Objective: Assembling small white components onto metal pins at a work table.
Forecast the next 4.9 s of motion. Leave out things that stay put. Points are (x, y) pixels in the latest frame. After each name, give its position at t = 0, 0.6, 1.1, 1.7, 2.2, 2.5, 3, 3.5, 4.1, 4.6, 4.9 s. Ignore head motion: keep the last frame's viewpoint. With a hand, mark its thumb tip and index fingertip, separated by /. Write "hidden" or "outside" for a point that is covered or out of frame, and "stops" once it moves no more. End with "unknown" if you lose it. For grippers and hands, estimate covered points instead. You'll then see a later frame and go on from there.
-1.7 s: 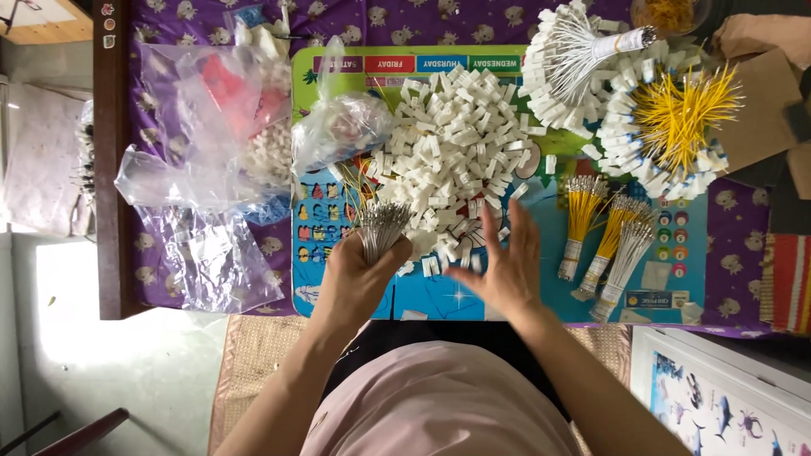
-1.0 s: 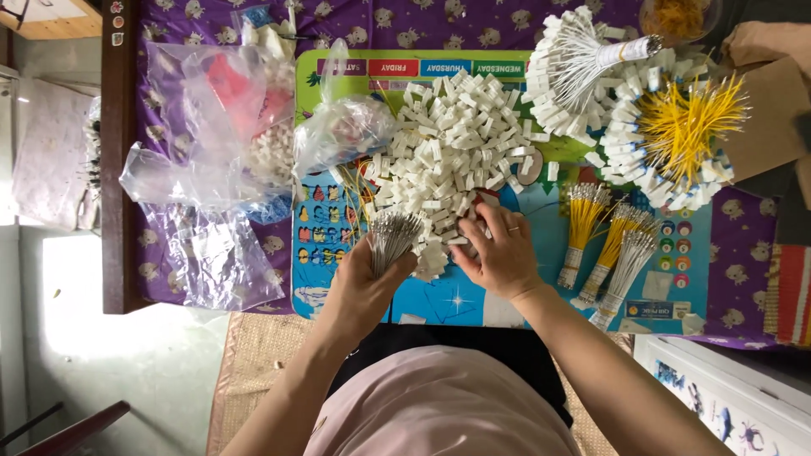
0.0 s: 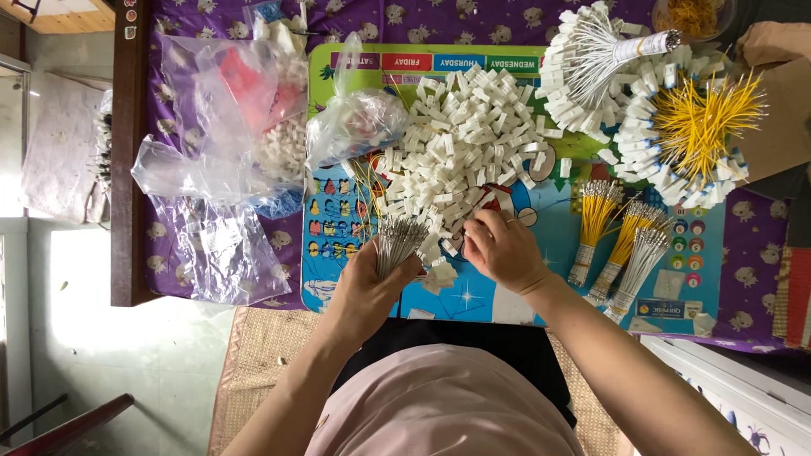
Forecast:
bundle of white wires with metal pins: (399, 243) (403, 251) (403, 243) (416, 253) (427, 254) (437, 260) (440, 256) (430, 244) (426, 255) (430, 254) (435, 255)
handful of small white connectors: (484, 238) (528, 214) (503, 268) (503, 279) (503, 271) (499, 273) (495, 275) (537, 286) (528, 297) stops
left hand: (419, 257)/(411, 265) (426, 271)/(407, 288) (441, 266)/(428, 271) (446, 276)/(437, 274) (438, 275)/(426, 283) (451, 275)/(426, 284) (454, 273)/(426, 287) (456, 267)/(430, 286) (460, 280)/(431, 300) (456, 281)/(419, 303) (455, 279)/(426, 301)
right hand: (470, 232)/(468, 227) (533, 182)/(521, 186) (475, 249)/(462, 241) (480, 268)/(468, 248) (475, 289)/(475, 267) (470, 294)/(471, 275) (463, 290)/(467, 277) (509, 258)/(490, 245) (500, 256)/(483, 261) (500, 248)/(479, 259) (500, 241)/(488, 265)

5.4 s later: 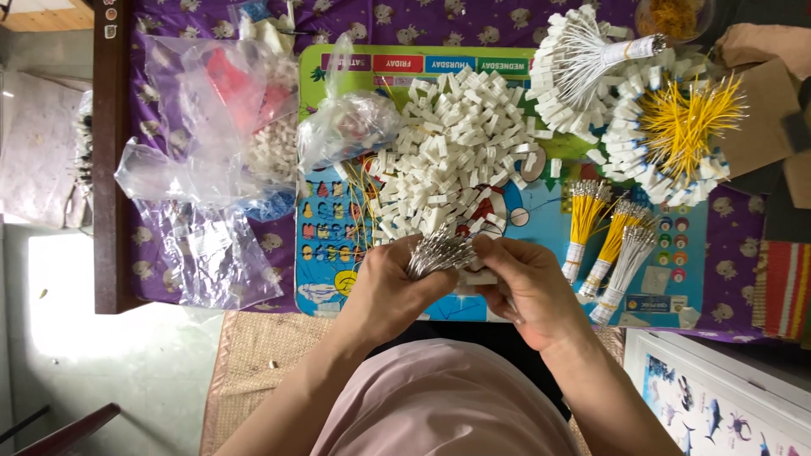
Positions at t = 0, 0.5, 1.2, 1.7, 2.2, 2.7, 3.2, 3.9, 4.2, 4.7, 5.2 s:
bundle of white wires with metal pins: (437, 253) (428, 246) (418, 240) (416, 240) (415, 238) (413, 240) (427, 246) (417, 239) (434, 251) (422, 244) (433, 252)
handful of small white connectors: (504, 290) (483, 284) (504, 281) (510, 294) (514, 296) (514, 290) (502, 279) (534, 276) (511, 285) (510, 285) (519, 287)
left hand: (453, 277)/(429, 295) (456, 261)/(434, 285) (454, 264)/(434, 279) (445, 270)/(442, 274) (448, 265)/(440, 270) (446, 260)/(421, 285) (455, 264)/(418, 289) (449, 259)/(430, 279) (456, 271)/(433, 289) (453, 263)/(428, 284) (454, 274)/(433, 289)
right hand: (477, 239)/(476, 269) (463, 245)/(461, 273) (479, 251)/(470, 248) (487, 246)/(466, 250) (494, 254)/(475, 257) (490, 274)/(481, 255) (476, 280)/(467, 260) (530, 253)/(514, 227) (482, 257)/(471, 251) (494, 268)/(467, 237) (500, 247)/(486, 249)

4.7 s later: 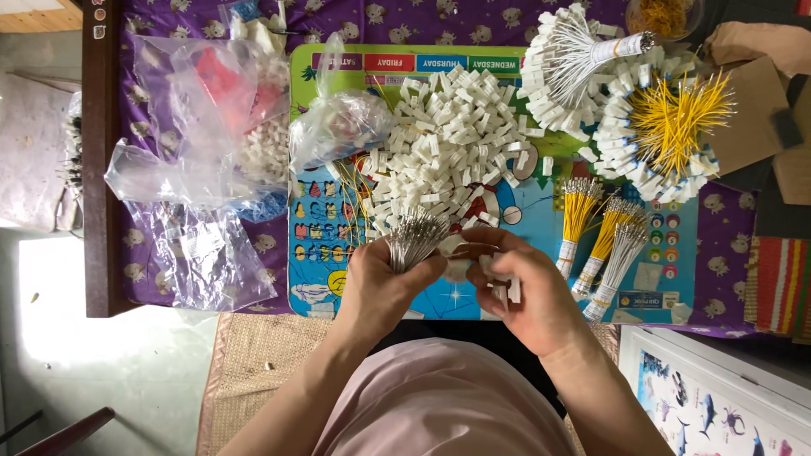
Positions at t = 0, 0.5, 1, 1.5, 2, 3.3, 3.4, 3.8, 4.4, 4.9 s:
bundle of white wires with metal pins: (414, 241) (425, 249) (432, 248) (440, 250) (432, 241) (436, 246) (438, 246) (438, 244) (439, 245) (425, 244)
handful of small white connectors: (503, 281) (512, 283) (512, 292) (508, 296) (514, 296) (515, 281) (516, 281) (512, 284) (506, 285) (494, 291)
left hand: (445, 260)/(421, 281) (446, 271)/(426, 286) (454, 274)/(430, 289) (458, 277)/(432, 293) (464, 252)/(448, 274) (458, 270)/(430, 284) (455, 264)/(431, 278) (454, 260)/(430, 276) (457, 261)/(431, 278) (442, 267)/(427, 284)
right hand: (487, 265)/(460, 233) (493, 244)/(480, 246) (486, 250)/(480, 253) (482, 256)/(477, 259) (491, 250)/(484, 247) (500, 245)/(469, 246) (500, 243)/(470, 248) (493, 245)/(466, 251) (488, 248)/(458, 252) (472, 256)/(446, 254)

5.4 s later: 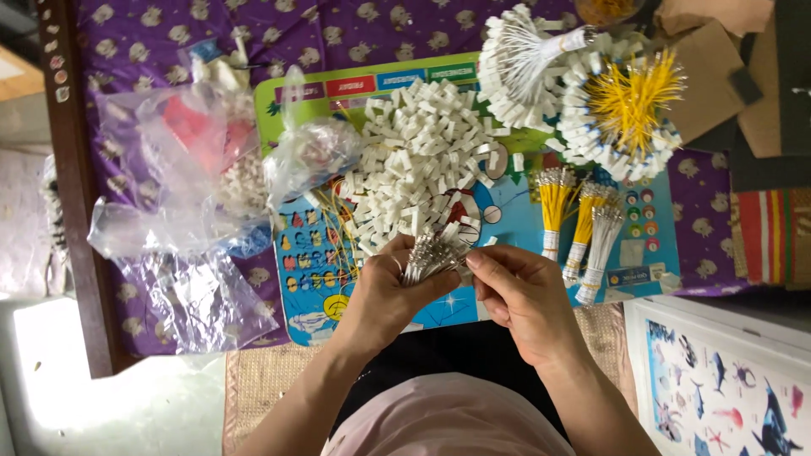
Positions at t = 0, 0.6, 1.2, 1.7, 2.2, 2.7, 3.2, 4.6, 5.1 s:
bundle of white wires with metal pins: (430, 256) (433, 245) (455, 263) (472, 259) (424, 255) (439, 249) (452, 254) (474, 252) (466, 245)
handful of small white connectors: (494, 285) (514, 292) (529, 276) (533, 272) (529, 245) (525, 258) (532, 260) (522, 245) (527, 253)
left hand: (459, 280)/(446, 282) (459, 268)/(457, 265) (480, 287)/(473, 297) (494, 276)/(484, 289) (458, 262)/(451, 280) (483, 264)/(468, 281) (489, 280)/(467, 289) (503, 271)/(486, 280) (496, 267)/(491, 277)
right hand: (474, 258)/(465, 259) (499, 285)/(477, 270) (518, 269)/(499, 264) (502, 271)/(489, 267) (529, 243)/(507, 222) (520, 264)/(488, 233) (524, 267)/(510, 240) (515, 246)/(506, 243) (523, 260)/(512, 236)

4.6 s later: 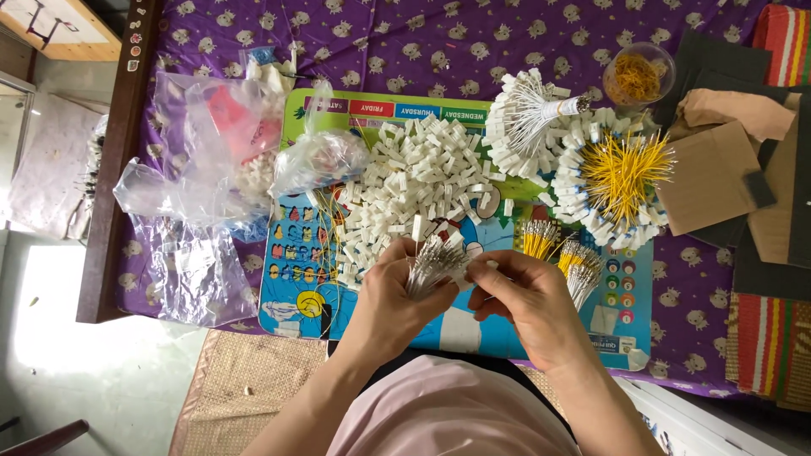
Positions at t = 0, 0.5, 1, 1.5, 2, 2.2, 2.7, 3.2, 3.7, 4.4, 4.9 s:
bundle of white wires with metal pins: (432, 266) (423, 256) (436, 260) (434, 265) (371, 253) (379, 253) (378, 257) (381, 253) (410, 248) stops
handful of small white connectors: (480, 272) (481, 279) (484, 285) (468, 286) hidden hidden hidden hidden hidden hidden hidden
handful of small white connectors: hidden hidden hidden hidden (473, 197) (467, 211) (462, 227) (473, 230) (483, 250) (469, 266) (458, 277)
left hand: (452, 289)/(438, 295) (445, 282)/(439, 291) (444, 286)/(438, 287) (449, 282)/(443, 280) (392, 261)/(384, 285) (400, 266)/(392, 283) (398, 270)/(386, 285) (400, 265)/(392, 274) (431, 261)/(425, 278) (434, 263)/(430, 277) (423, 260)/(416, 277)
right hand: (472, 271)/(467, 268) (475, 284)/(472, 262) (496, 270)/(473, 276) (477, 272)/(460, 278) (447, 200)/(470, 171) (441, 220)/(454, 208) (446, 222)/(452, 226) (452, 216)/(464, 219) (495, 214)/(488, 220) (478, 243)/(462, 235) (432, 259)/(429, 249)

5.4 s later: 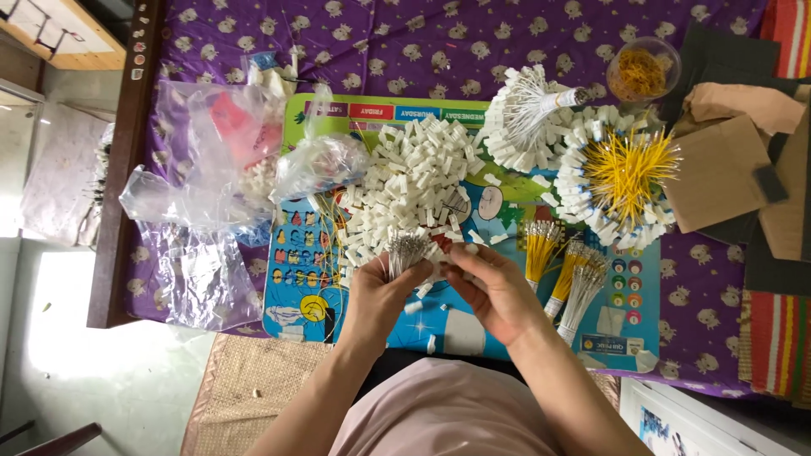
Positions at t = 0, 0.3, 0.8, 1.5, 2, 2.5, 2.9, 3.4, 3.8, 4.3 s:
bundle of white wires with metal pins: (405, 253) (404, 255) (415, 255) (416, 258) (430, 264) (419, 258) (420, 255) (416, 254) (410, 253) (423, 255)
handful of small white connectors: (474, 267) (492, 264) (493, 268) (500, 267) (497, 269) (497, 272) (499, 273) (505, 280) stops
left hand: (440, 257)/(420, 279) (437, 273)/(419, 288) (443, 278)/(421, 292) (440, 269)/(418, 294) (467, 274)/(437, 300) (454, 281)/(440, 293) (445, 277)/(435, 287) (446, 278)/(434, 293) (442, 274)/(434, 286) (444, 269)/(433, 285)
right hand: (453, 251)/(453, 252) (468, 257)/(463, 259) (461, 271)/(458, 271) (470, 262)/(466, 254) (465, 270)/(465, 260) (467, 277)/(465, 267) (469, 274)/(462, 264) (468, 273)/(461, 271) (471, 272)/(465, 281) (496, 267)/(475, 253)

